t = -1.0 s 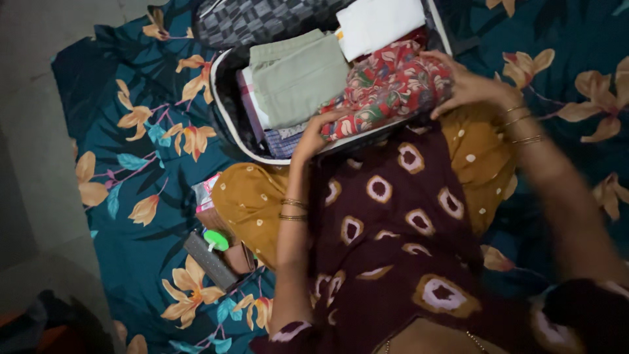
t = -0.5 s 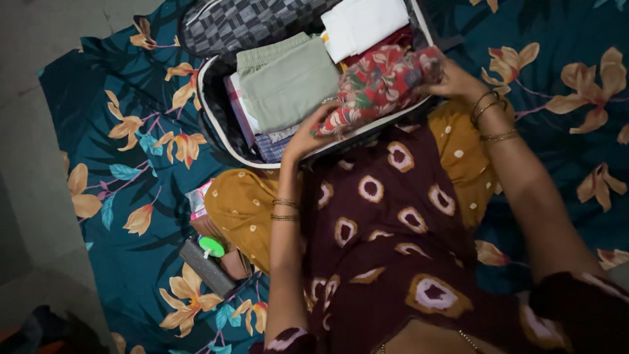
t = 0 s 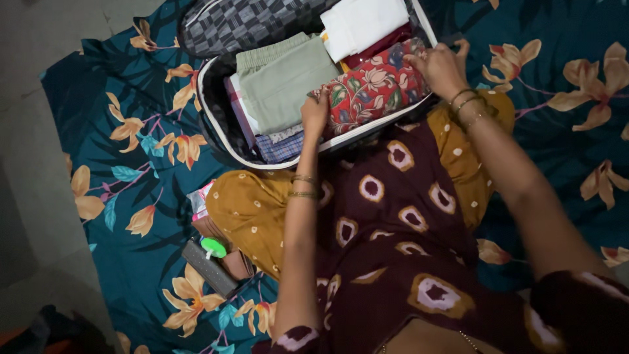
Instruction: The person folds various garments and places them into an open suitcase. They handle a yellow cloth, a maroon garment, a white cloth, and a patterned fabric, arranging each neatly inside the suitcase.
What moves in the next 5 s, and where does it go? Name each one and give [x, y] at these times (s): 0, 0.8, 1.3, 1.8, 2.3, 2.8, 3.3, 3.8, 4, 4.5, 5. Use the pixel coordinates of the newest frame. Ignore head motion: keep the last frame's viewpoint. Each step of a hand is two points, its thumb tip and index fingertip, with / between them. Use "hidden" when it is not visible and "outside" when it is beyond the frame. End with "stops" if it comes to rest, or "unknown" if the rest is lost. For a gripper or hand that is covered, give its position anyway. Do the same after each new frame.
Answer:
left hand: [326, 88]/[320, 101] [326, 90]/[323, 110] [341, 89]/[319, 79] [382, 103]/[373, 77] [376, 112]/[372, 83] [367, 99]/[359, 69] [366, 99]/[356, 74] [309, 83]/[293, 58] [286, 82]/[277, 62] [278, 76]/[270, 60] [282, 78]/[277, 61]
right hand: [410, 60]/[422, 71] [374, 82]/[366, 62] [390, 114]/[373, 74] [389, 110]/[377, 77] [384, 104]/[369, 77] [383, 102]/[369, 72] [363, 100]/[361, 66] [339, 90]/[338, 61] [289, 86]/[280, 61] [277, 79]/[269, 58] [278, 78]/[269, 56]

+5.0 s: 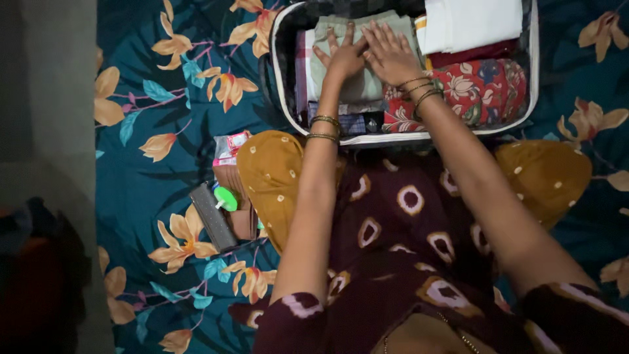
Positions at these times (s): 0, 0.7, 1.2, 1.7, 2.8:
left hand: [365, 57]/[366, 37] [473, 184]/[481, 184] [450, 138]/[446, 118] [413, 119]/[420, 64] [401, 116]/[403, 94]
right hand: [367, 56]/[366, 29] [483, 85]/[473, 80] [428, 82]/[428, 57] [449, 120]/[440, 68] [475, 109]/[468, 63]

